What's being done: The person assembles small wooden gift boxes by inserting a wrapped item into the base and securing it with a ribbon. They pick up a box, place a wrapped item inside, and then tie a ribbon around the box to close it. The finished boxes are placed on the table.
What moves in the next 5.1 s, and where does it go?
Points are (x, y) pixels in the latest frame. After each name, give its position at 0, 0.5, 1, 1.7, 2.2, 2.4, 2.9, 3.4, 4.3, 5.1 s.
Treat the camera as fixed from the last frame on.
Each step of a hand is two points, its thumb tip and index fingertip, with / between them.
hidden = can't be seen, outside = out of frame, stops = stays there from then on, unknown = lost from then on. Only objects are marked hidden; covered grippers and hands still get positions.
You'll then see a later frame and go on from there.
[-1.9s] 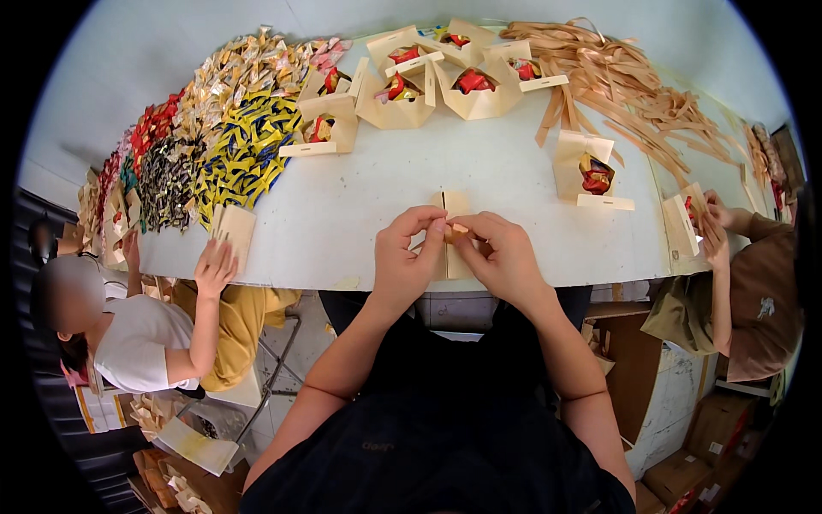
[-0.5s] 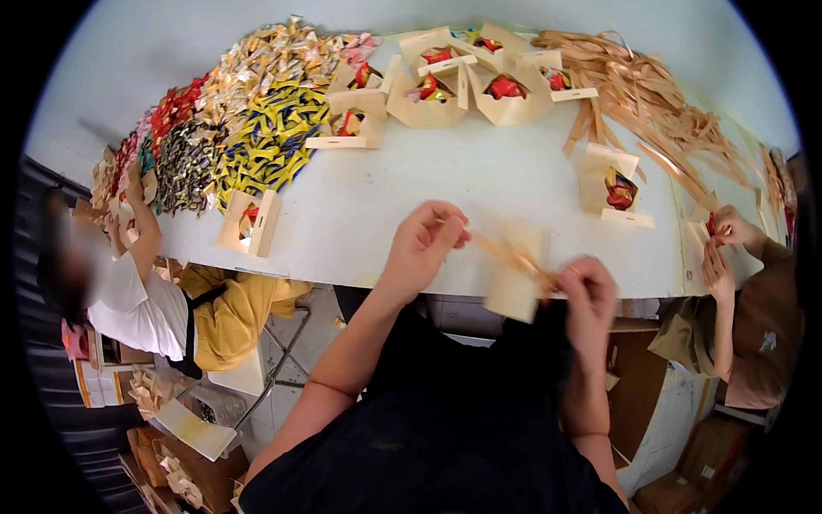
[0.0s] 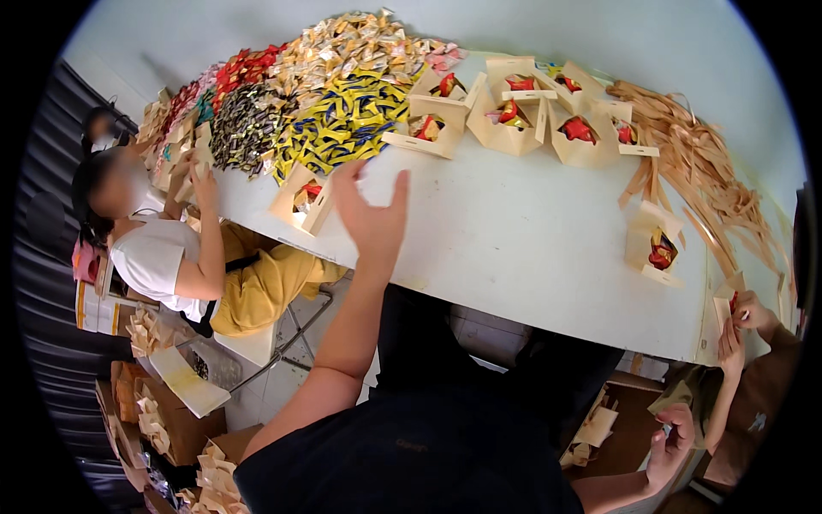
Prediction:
wooden gift box with sweets: (303, 199) (359, 217) (636, 266) (678, 247) stops
wooden gift box with sweets: (656, 244) (656, 244) (688, 263) (709, 276) stops
tan ribbon: hidden hidden hidden (633, 184) (635, 190) (629, 192) (622, 195) (632, 195) (624, 196) (626, 202)
left hand: (401, 174)/(365, 163) (372, 251)/(374, 230) (618, 304)/(636, 282) (415, 145)/(397, 168) (422, 147)/(426, 151) (408, 143)/(409, 148) (516, 202)/(512, 177) (512, 193)/(510, 180) (514, 200)/(513, 193) (381, 126)/(383, 136)
right hand: (657, 430)/(662, 418) (654, 299)/(665, 282) (680, 298)/(685, 283) (647, 193)/(641, 188) (635, 195)/(638, 194) (624, 173)/(627, 172) (556, 186)/(559, 189) (564, 181)/(565, 187) (557, 177)/(557, 184) (561, 174)/(562, 182)

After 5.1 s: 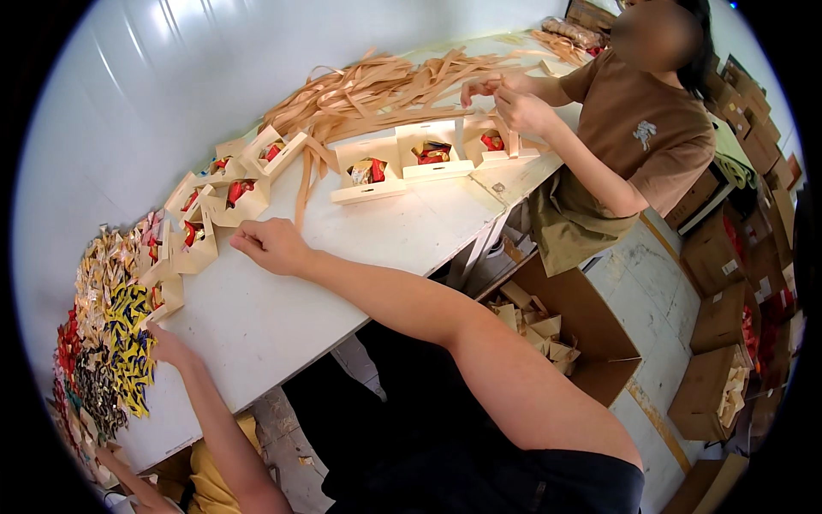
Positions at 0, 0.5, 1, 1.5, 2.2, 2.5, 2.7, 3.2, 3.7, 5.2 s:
wooden gift box with sweets: (162, 297) (166, 310) (226, 350) (272, 352) (273, 357) (277, 349) (280, 340) (279, 332) (280, 333) hidden
tan ribbon: (303, 198) (303, 196) (298, 240) (304, 248) (305, 251) (301, 246) (300, 242) (373, 307) (353, 281) (373, 298)
left hand: (149, 320)/(159, 325) (152, 334)/(160, 329) (200, 349)/(206, 345) (253, 335)/(256, 323) (257, 335)/(259, 318) (276, 340)/(268, 318) (276, 338)/(266, 317) stops
right hand: (234, 241)/(247, 243) (237, 244)/(246, 245) (259, 342)/(245, 333) (290, 341)/(275, 334) (272, 345)/(278, 330) (270, 337)/(281, 315) (285, 301)/(302, 298) (473, 269)/(448, 280) (307, 313)/(310, 323) (306, 312)/(309, 321)

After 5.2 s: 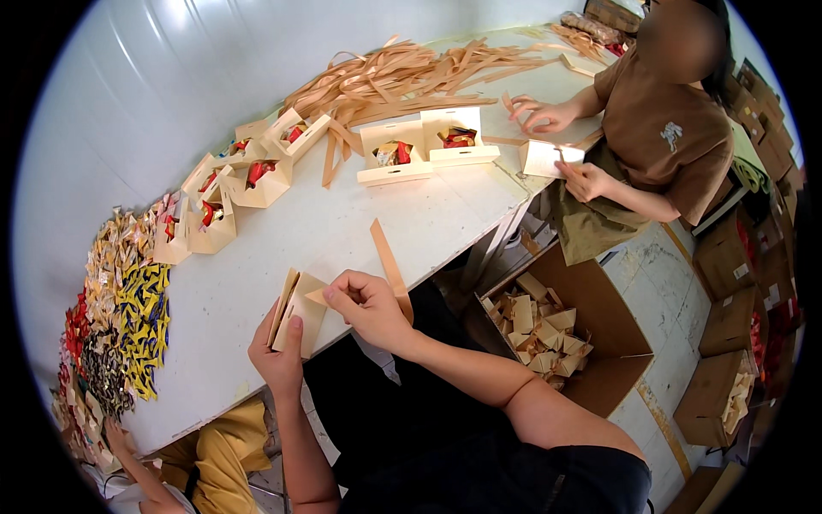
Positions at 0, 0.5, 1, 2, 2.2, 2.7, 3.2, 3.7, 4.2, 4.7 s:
wooden gift box with sweets: hidden (299, 311) (300, 310) (305, 309) (310, 313) (318, 317) (319, 318) (312, 321) (313, 321) (319, 313)
tan ribbon: (396, 280) (396, 280) (397, 280) (371, 320) (393, 326) (387, 323) (400, 263) (362, 293) (358, 294) (376, 311)
right hand: (327, 293)/(329, 303) (326, 293)/(329, 303) (327, 293)/(329, 303) (350, 276)/(350, 285) (366, 252)/(366, 266) (339, 288)/(345, 278) (339, 287)/(344, 277) (320, 345)/(300, 339) (325, 337)/(301, 335) (356, 286)/(343, 262)

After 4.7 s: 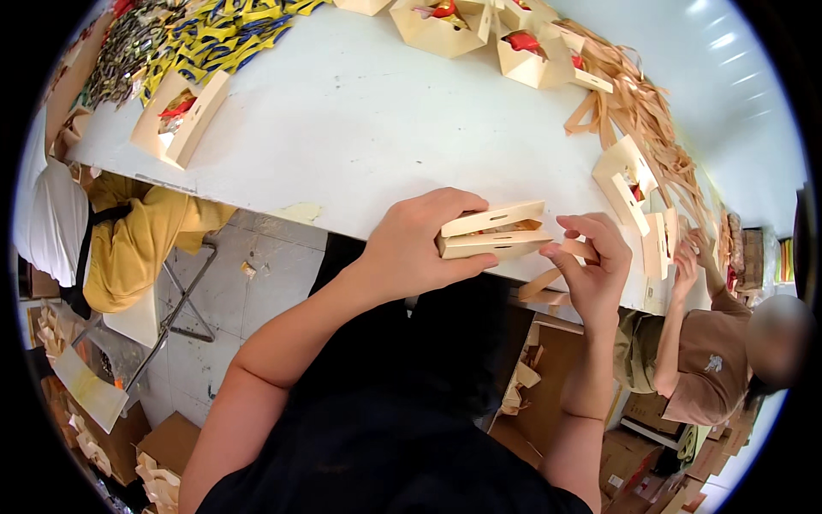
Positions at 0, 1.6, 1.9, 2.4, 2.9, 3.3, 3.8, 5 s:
tan ribbon: (537, 288) (548, 297) (549, 298) (548, 298) (542, 304) stops
right hand: (542, 248)/(559, 223) (536, 236)/(541, 230) (533, 236)/(537, 229) (534, 238)/(531, 231) (546, 245)/(532, 225) (550, 243)/(533, 227) (553, 241)/(532, 229) (534, 223)/(537, 197)

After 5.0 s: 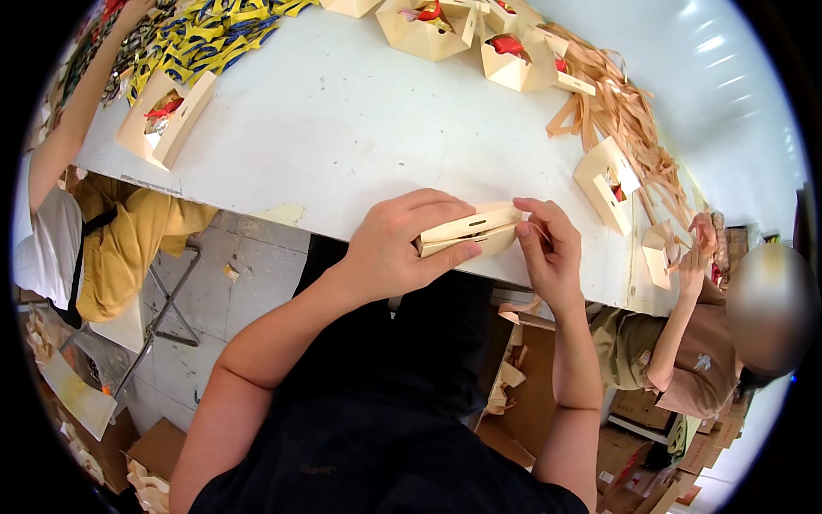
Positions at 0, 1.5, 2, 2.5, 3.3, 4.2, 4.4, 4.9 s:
tan ribbon: (527, 303) (489, 290) (475, 254) (457, 226) (430, 203) (449, 160) (473, 177) (469, 221)
left hand: (474, 251)/(468, 214) (451, 239)/(461, 203) (451, 243)/(464, 206) (440, 231)/(455, 218) (416, 220)/(402, 240) (470, 177)/(476, 196) (478, 179)/(484, 200) (472, 181)/(477, 197)
right hand: (516, 223)/(518, 198) (501, 247)/(476, 266) (477, 236)/(475, 271) (468, 224)/(459, 251) (454, 234)/(475, 255) (646, 178)/(577, 161) (510, 182)/(492, 195) (488, 232)/(498, 197)

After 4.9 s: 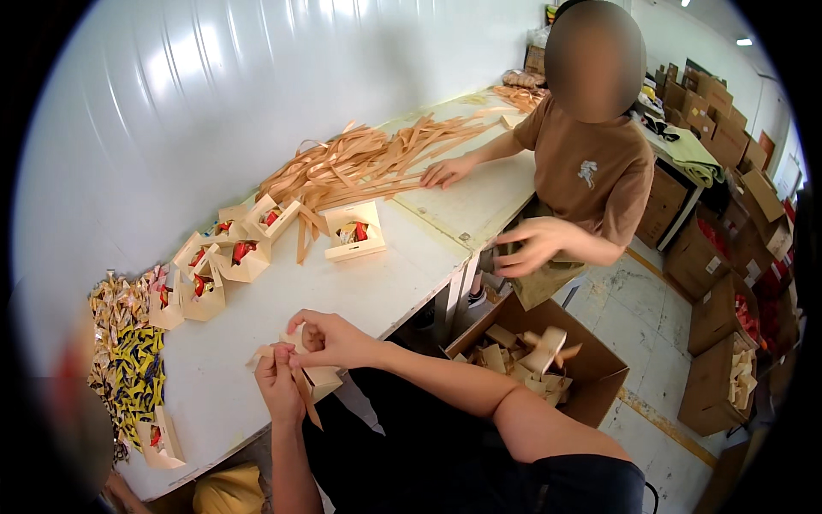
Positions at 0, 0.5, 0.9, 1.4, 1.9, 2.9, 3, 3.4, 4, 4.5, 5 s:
wooden gift box with sweets: (312, 365) (301, 376) (305, 365) (307, 360) (307, 360) (307, 367) (310, 365) (313, 361) (319, 371) (309, 378) (408, 360)
tan ribbon: (293, 364) (291, 371) (282, 364) (280, 364) (296, 359) (296, 349) (301, 341) (310, 341) (305, 360) (295, 366) (412, 369)
left hand: (274, 347)/(290, 348) (295, 356)/(293, 354) (294, 359)/(294, 351) (289, 350)/(300, 345) (274, 382)/(297, 400) (280, 348)/(287, 342) (292, 346)/(297, 338) (306, 352)/(299, 349) (292, 357)/(288, 350) (277, 360)/(284, 356) (259, 403)/(256, 392)
right hand: (295, 361)/(290, 339) (294, 365)/(286, 354) (293, 348)/(294, 343) (300, 336)/(294, 344) (331, 299)/(328, 315) (307, 346)/(311, 344) (310, 346)/(316, 345) (295, 327)/(315, 331) (308, 361)/(306, 357) (300, 362)/(302, 356) (438, 327)/(438, 331)

